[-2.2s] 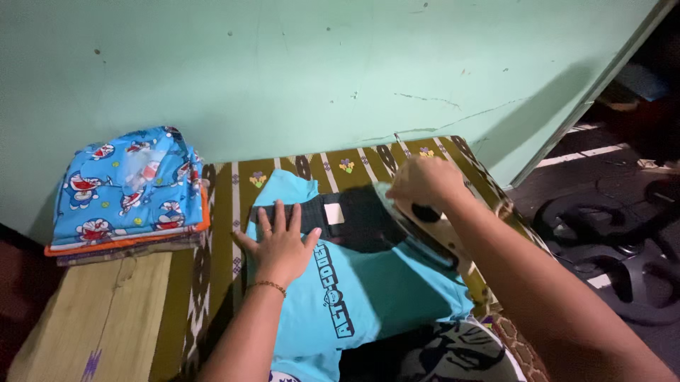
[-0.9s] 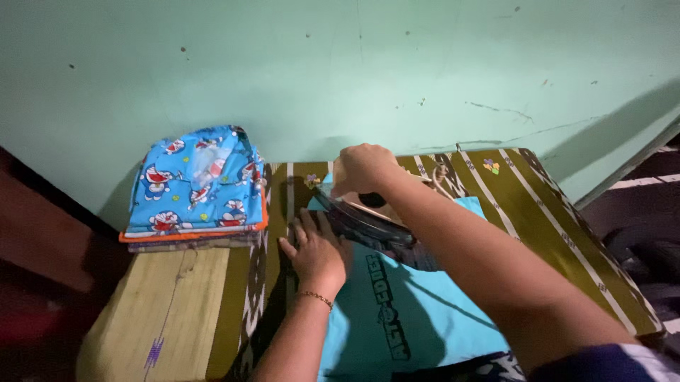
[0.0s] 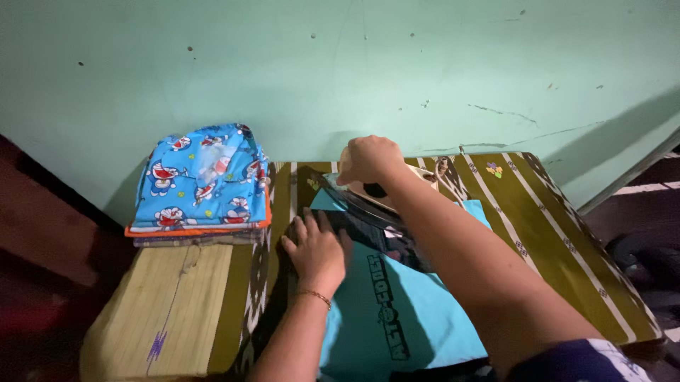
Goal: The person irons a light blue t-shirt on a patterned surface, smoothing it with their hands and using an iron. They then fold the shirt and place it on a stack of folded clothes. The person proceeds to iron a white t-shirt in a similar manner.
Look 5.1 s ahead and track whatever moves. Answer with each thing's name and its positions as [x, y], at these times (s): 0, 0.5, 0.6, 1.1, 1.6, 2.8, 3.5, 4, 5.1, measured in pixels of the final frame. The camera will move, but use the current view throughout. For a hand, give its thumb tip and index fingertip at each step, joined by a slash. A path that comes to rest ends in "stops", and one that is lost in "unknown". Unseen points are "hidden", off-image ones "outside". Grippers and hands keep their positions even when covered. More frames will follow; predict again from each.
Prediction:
cream clothes iron: [377, 197] [398, 238] [393, 233] [455, 265] [483, 256] [553, 162] [552, 157] stops
light blue t-shirt with dark patch: [404, 292] [404, 292] [404, 292] [404, 292] [404, 292] [404, 292] [401, 278] [396, 239] [387, 230]
left hand: [342, 232]/[318, 211] [312, 231]/[311, 220] [309, 232]/[308, 219] [360, 226]/[348, 201] [377, 244]/[361, 213] [338, 215]/[316, 202] [325, 161]/[320, 154] [345, 173]/[336, 156] [369, 283]/[350, 246]
right hand: [341, 188]/[356, 159] [360, 235]/[369, 198] [349, 228]/[362, 193] [406, 235]/[429, 207] [444, 214]/[467, 209] [578, 163]/[603, 162] [470, 190]/[470, 182] [467, 194]/[468, 177] [448, 278]/[463, 232]

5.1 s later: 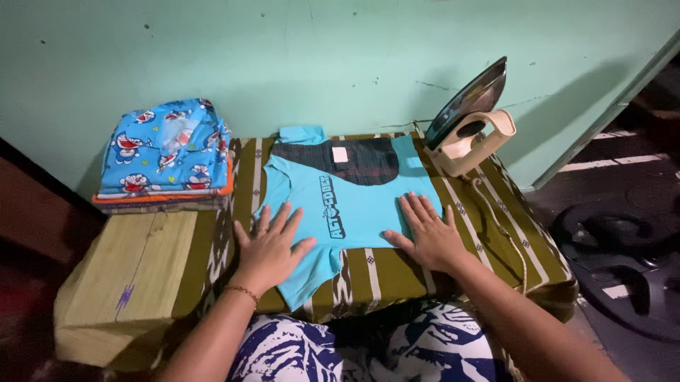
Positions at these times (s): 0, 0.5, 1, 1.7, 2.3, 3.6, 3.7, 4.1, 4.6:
cream clothes iron: [470, 127] [470, 127] [408, 207] [360, 208] [398, 214] [317, 228] [309, 220] [318, 229] [347, 224]
left hand: [313, 240]/[299, 210] [390, 299]/[370, 247] [381, 304]/[362, 247] [359, 287]/[355, 272] [388, 296]/[363, 251] [316, 291]/[308, 269] [315, 295]/[308, 277] [317, 290]/[311, 273] [313, 284]/[306, 264]
right hand: [387, 235]/[404, 196] [473, 144]/[497, 132] [388, 197]/[398, 161] [332, 198]/[340, 164] [372, 209]/[386, 174] [305, 235]/[307, 193] [294, 230]/[300, 191] [307, 236]/[307, 195] [327, 229]/[330, 188]

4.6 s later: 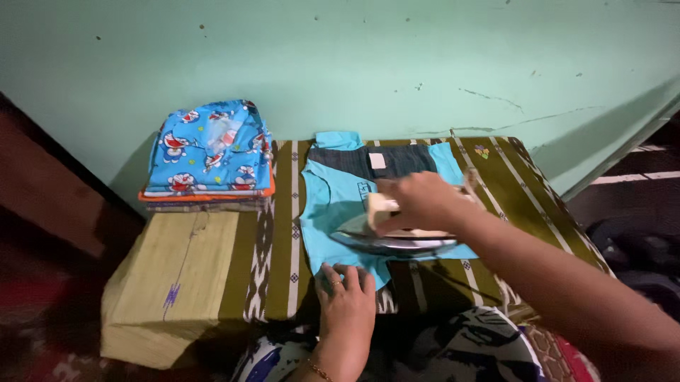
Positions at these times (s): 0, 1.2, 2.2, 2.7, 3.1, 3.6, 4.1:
cream clothes iron: [402, 231] [463, 244] [478, 220] [470, 207] [469, 196] [487, 229] [469, 185]
left hand: [359, 288]/[353, 267] [376, 224]/[354, 195] [423, 219]/[410, 188] stops
right hand: [379, 234]/[381, 193] [430, 228]/[448, 200] [475, 171]/[469, 169] [464, 166]/[460, 166] [470, 153]/[473, 153] [480, 189]/[479, 184] [473, 139]/[484, 142]

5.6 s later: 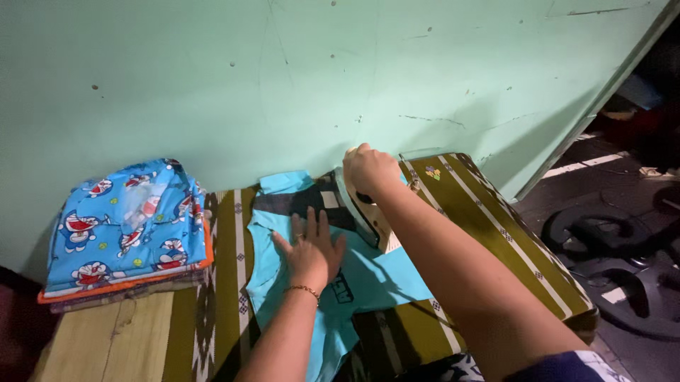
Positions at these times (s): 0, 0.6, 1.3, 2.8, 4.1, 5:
cream clothes iron: [368, 207] [456, 271] [412, 299] [408, 346] [538, 173] [526, 177]
light blue t-shirt with dark patch: [345, 258] [345, 258] [345, 258] [345, 258] [345, 258] [357, 247]
left hand: [341, 236]/[320, 211] [342, 255]/[328, 230] [278, 308]/[278, 293] [262, 290]/[261, 277] [277, 285]/[249, 267] [288, 298]/[255, 257]
right hand: [351, 159]/[359, 161] [421, 234]/[426, 219] [363, 259]/[380, 221] [387, 347]/[374, 303] [537, 140]/[541, 139] [472, 276]/[468, 247]

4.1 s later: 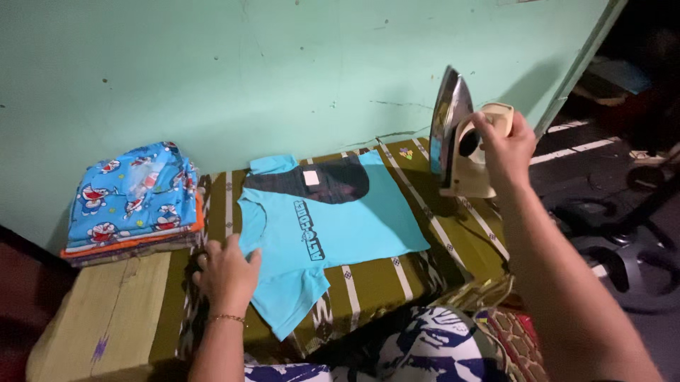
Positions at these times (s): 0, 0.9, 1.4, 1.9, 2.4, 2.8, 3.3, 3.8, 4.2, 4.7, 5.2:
light blue t-shirt with dark patch: [327, 223] [328, 219] [317, 234] [317, 237] [322, 208] [317, 213] [325, 231] [323, 245] [319, 231] [324, 238] [324, 238]
left hand: [258, 253]/[234, 239] [267, 264]/[239, 230] [234, 281]/[236, 265] [157, 242]/[138, 199] [258, 174]/[237, 153] [270, 299]/[267, 280] [268, 325]/[275, 313] [274, 238]/[279, 233] [256, 162]/[249, 137] [294, 222]/[285, 199] [295, 222]/[283, 200]
right hand: [476, 118]/[484, 118] [430, 244]/[427, 218] [449, 217]/[446, 211] [497, 150]/[498, 145] [392, 148]/[393, 125] [409, 243]/[394, 225] [426, 244]/[420, 240] [336, 236]/[341, 205] [334, 239]/[341, 206] [296, 225]/[303, 195] [340, 207]/[355, 180]

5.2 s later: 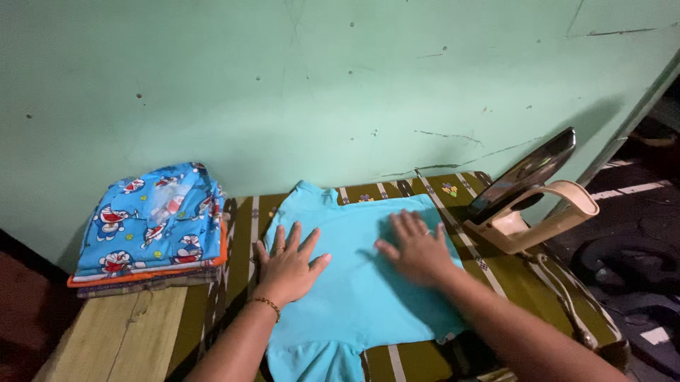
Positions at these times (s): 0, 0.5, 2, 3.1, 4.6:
cream clothes iron: [529, 198] [529, 198] [349, 244] [367, 302] [420, 327]
left hand: [328, 258]/[315, 230] [338, 257]/[323, 229] [411, 364]/[406, 336] outside/[396, 354] [320, 350]/[293, 326]
right hand: [379, 244]/[394, 213] [485, 260]/[489, 249] [332, 244]/[344, 204] [349, 302]/[358, 258] [387, 309]/[410, 267]

